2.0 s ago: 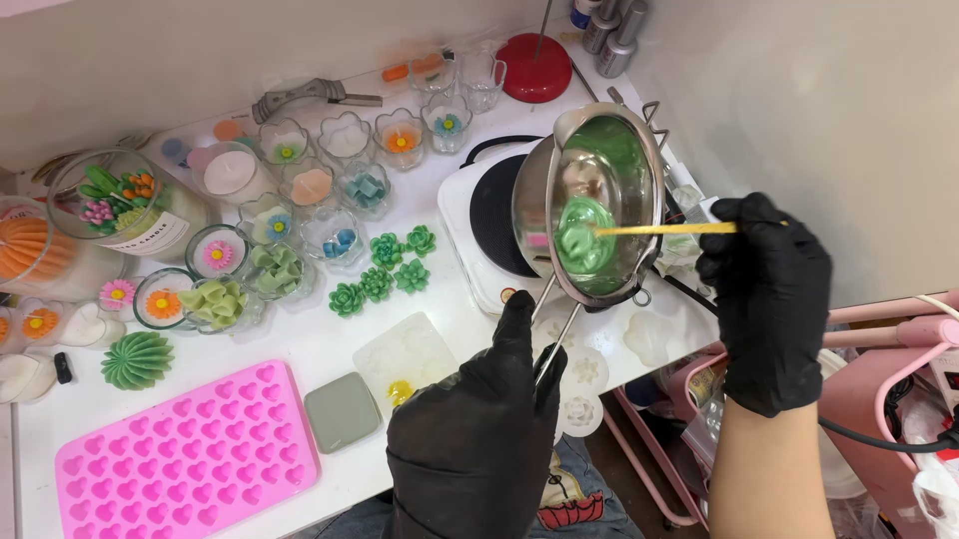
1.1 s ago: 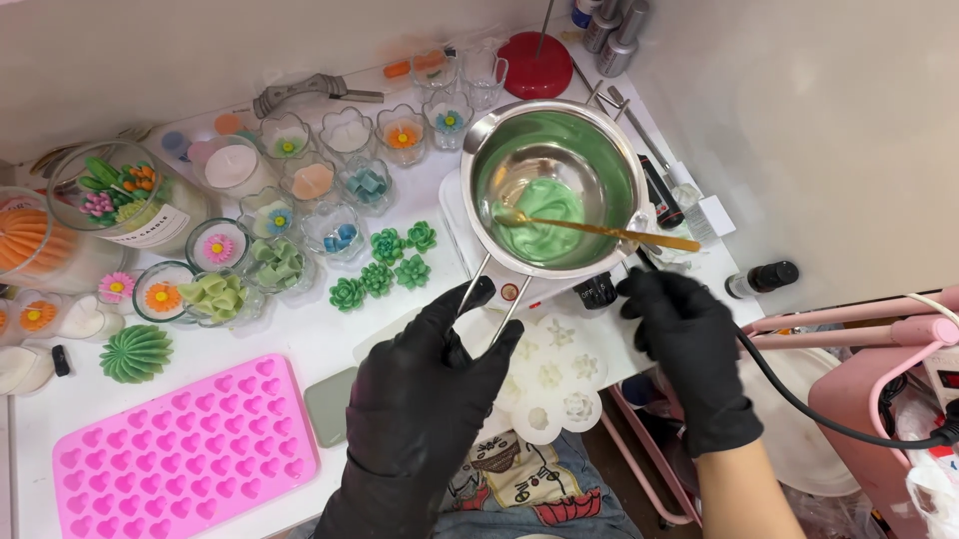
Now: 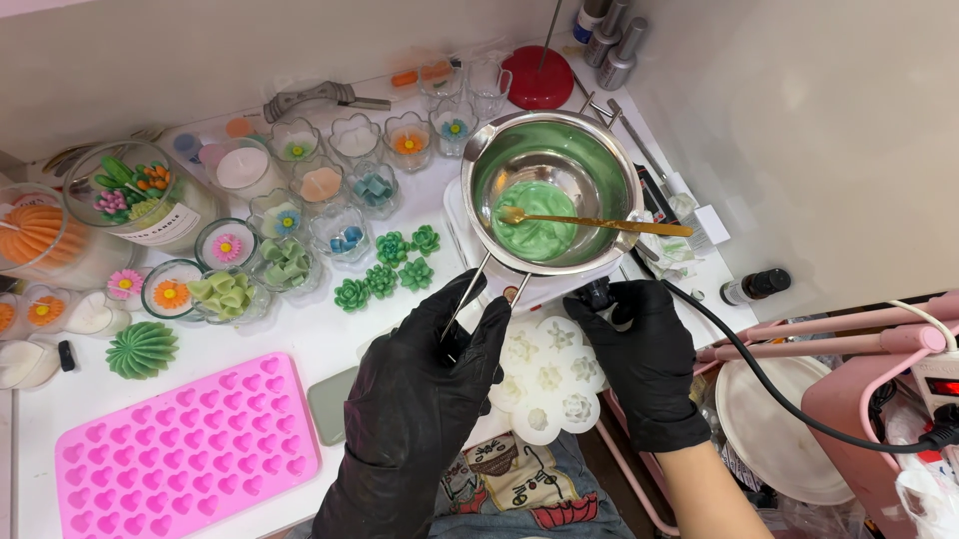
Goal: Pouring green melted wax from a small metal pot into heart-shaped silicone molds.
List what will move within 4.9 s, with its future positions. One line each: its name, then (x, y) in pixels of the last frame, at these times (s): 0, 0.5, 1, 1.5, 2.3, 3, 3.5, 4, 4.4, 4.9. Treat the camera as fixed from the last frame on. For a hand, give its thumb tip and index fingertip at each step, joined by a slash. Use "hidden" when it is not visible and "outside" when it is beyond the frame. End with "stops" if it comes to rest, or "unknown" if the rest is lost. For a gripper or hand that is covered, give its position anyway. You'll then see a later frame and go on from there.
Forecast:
small steel melting pot: (551, 193) (549, 195) (547, 195) (550, 199) (566, 214) (586, 223) (601, 216) (565, 215) (489, 213) (459, 207)
thin gold stirring spoon: (599, 223) (599, 223) (599, 223) (595, 227) (664, 232) (689, 254) (711, 248) (664, 237) (598, 241) (556, 222)
black hot plate knob: (595, 295) (594, 297) (593, 295) (608, 316) stops
left hand: (503, 325)/(477, 264) (498, 324)/(472, 267) (499, 326)/(471, 267) (522, 358)/(469, 269) (526, 356)/(474, 290) (547, 372)/(502, 303) (551, 366)/(526, 338) (517, 367)/(488, 346) (457, 370)/(432, 354) (433, 369)/(404, 353)
right hand: (575, 312)/(613, 301) (576, 312)/(606, 303) (585, 304)/(604, 311) (658, 232)/(685, 191) (757, 192)/(730, 200) (772, 228)/(738, 237) (758, 236)/(738, 239) (740, 226)/(716, 222) (654, 220)/(638, 214) (617, 205)/(594, 194)

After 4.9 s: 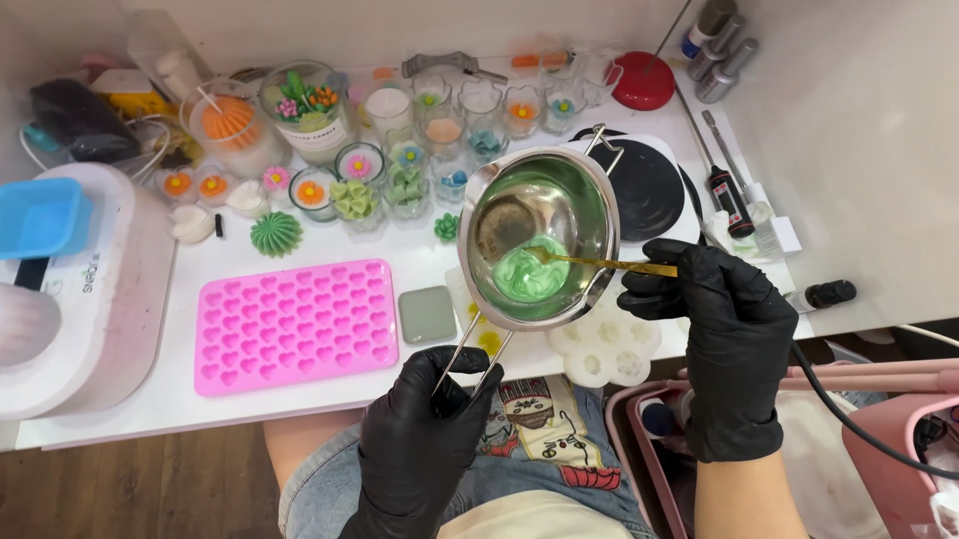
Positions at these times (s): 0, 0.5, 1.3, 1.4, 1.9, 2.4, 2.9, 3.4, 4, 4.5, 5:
small steel melting pot: (538, 238) (511, 246) (466, 254) (457, 264) (355, 377) (295, 463) (285, 504) (286, 504) (261, 520) (268, 512) (266, 513)
thin gold stirring spoon: (629, 266) (577, 294) (575, 292) (566, 307) (450, 403) (407, 482) (394, 536) (413, 507) (397, 510) stops
left hand: (490, 383)/(466, 363) (466, 392)/(447, 362) (432, 408)/(402, 383) (427, 426)/(396, 391) outside/(299, 528) outside outside outside outside outside outside
right hand: (692, 261)/(669, 246) (600, 304)/(579, 282) (605, 292)/(596, 275) (595, 304)/(582, 290) (493, 386)/(479, 366) (454, 464)/(442, 437) (460, 527)/(449, 500) (476, 497)/(463, 470) (459, 498)/(445, 471) stops

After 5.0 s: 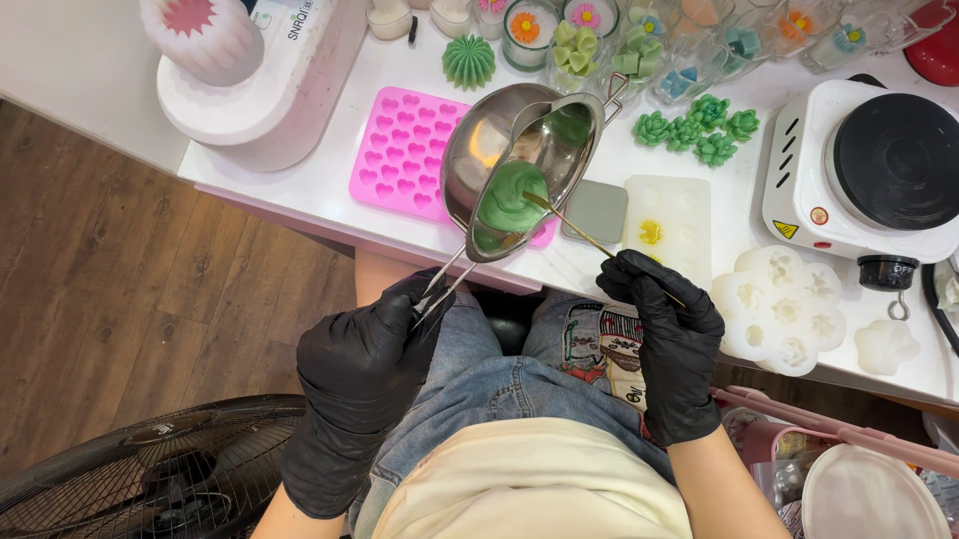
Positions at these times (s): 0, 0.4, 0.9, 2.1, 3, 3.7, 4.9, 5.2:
small steel melting pot: (521, 171) (523, 170) (522, 168) (507, 159) (523, 147) stops
left hand: (439, 304)/(422, 280) (437, 303)/(423, 278) (436, 302)/(422, 280) (437, 296)/(419, 262) (451, 274)/(441, 246) stops

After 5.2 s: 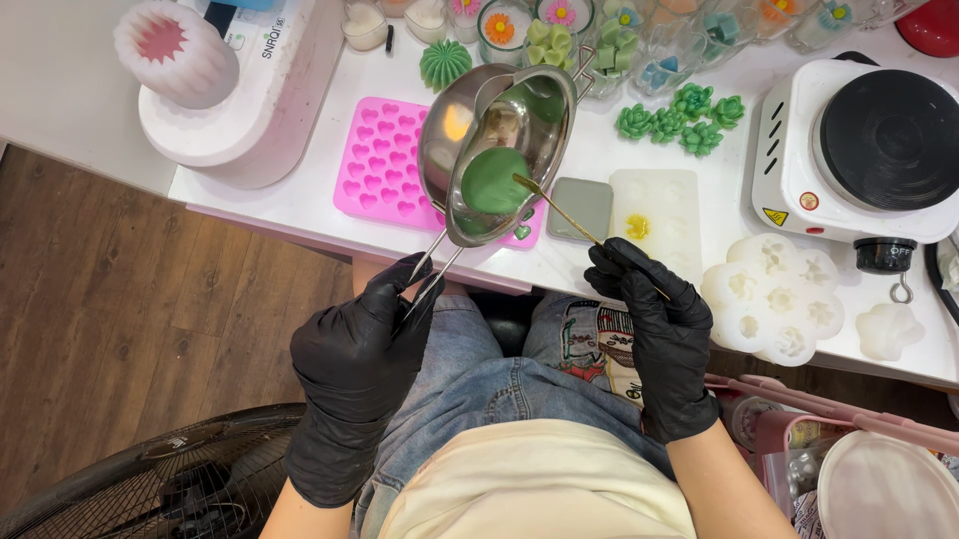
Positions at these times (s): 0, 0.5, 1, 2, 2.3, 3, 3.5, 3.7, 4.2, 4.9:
small steel melting pot: (498, 154) (492, 150) (500, 153) (487, 146) (485, 145) (486, 131) (496, 125) (496, 126) (500, 128) (504, 124)
thin gold stirring spoon: (590, 238) (589, 237) (590, 238) (589, 239) (589, 238) (591, 235) (590, 233) (591, 234) (580, 228) (573, 229)
left hand: (433, 285)/(417, 259) (430, 285)/(411, 257) (433, 286)/(416, 262) (429, 281)/(406, 254) (430, 281)/(405, 253) (433, 270)/(408, 239) (439, 264)/(420, 233) stops
right hand: (634, 275)/(621, 246) (632, 277)/(621, 245) (631, 277)/(617, 246) (631, 276)/(616, 245) (631, 276)/(618, 245) (633, 276)/(619, 244) (630, 278)/(618, 243) (627, 276)/(616, 242) (610, 279)/(604, 239) (603, 282)/(598, 240)

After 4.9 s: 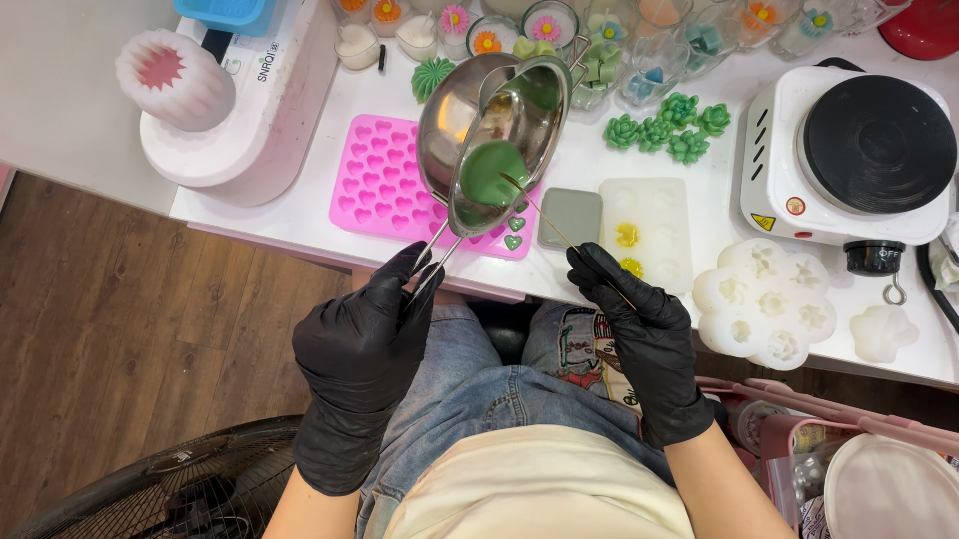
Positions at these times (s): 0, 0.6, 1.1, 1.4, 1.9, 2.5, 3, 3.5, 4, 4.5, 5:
small steel melting pot: (494, 142) (487, 139) (484, 137) (486, 138) (487, 125) (497, 123) (500, 120) (490, 117) (485, 114) (487, 111) (489, 104)
thin gold stirring spoon: (568, 241) (569, 241) (569, 241) (569, 240) (577, 232) (578, 224) (579, 224) (577, 223) (581, 209) (578, 198) (594, 188)
left hand: (435, 276)/(417, 249) (434, 276)/(413, 244) (433, 273)/(410, 244) (432, 274)/(411, 244) (434, 262)/(415, 228) (438, 260)/(420, 226) (438, 258)/(423, 222) (439, 255)/(420, 220) (436, 252)/(417, 216) (436, 251)/(419, 216) (435, 246)/(420, 206)
right hand: (598, 293)/(593, 251) (598, 293)/(591, 251) (599, 291)/(593, 252) (599, 292)/(593, 252) (609, 288)/(601, 245) (613, 285)/(602, 237) (614, 284)/(602, 236) (613, 283)/(602, 236) (628, 269)/(611, 225) (628, 252)/(609, 212) (642, 246)/(625, 202)

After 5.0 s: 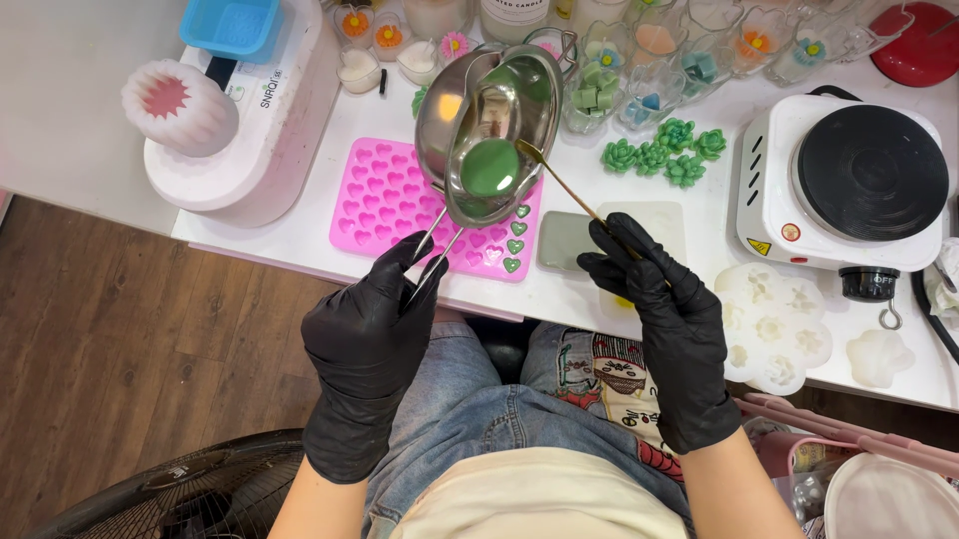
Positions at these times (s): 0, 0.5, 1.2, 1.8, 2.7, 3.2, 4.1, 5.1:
small steel melting pot: (489, 133) (496, 127) (500, 125) (491, 125) (487, 120) (494, 105) (505, 98) (503, 99)
thin gold stirring spoon: (590, 211) (599, 203) (602, 198) (600, 197) (601, 190) stops
left hand: (435, 268)/(421, 231) (441, 261)/(425, 224) (441, 260)/(426, 224) (441, 257)/(426, 223) (438, 256)/(421, 218) (442, 240)/(422, 206) (449, 232)/(430, 198) (449, 235)/(429, 199)
right hand: (638, 269)/(622, 225) (650, 255)/(632, 212) (653, 246)/(633, 205) (651, 246)/(634, 204) (653, 237)/(632, 197) (653, 234)/(633, 196) stops

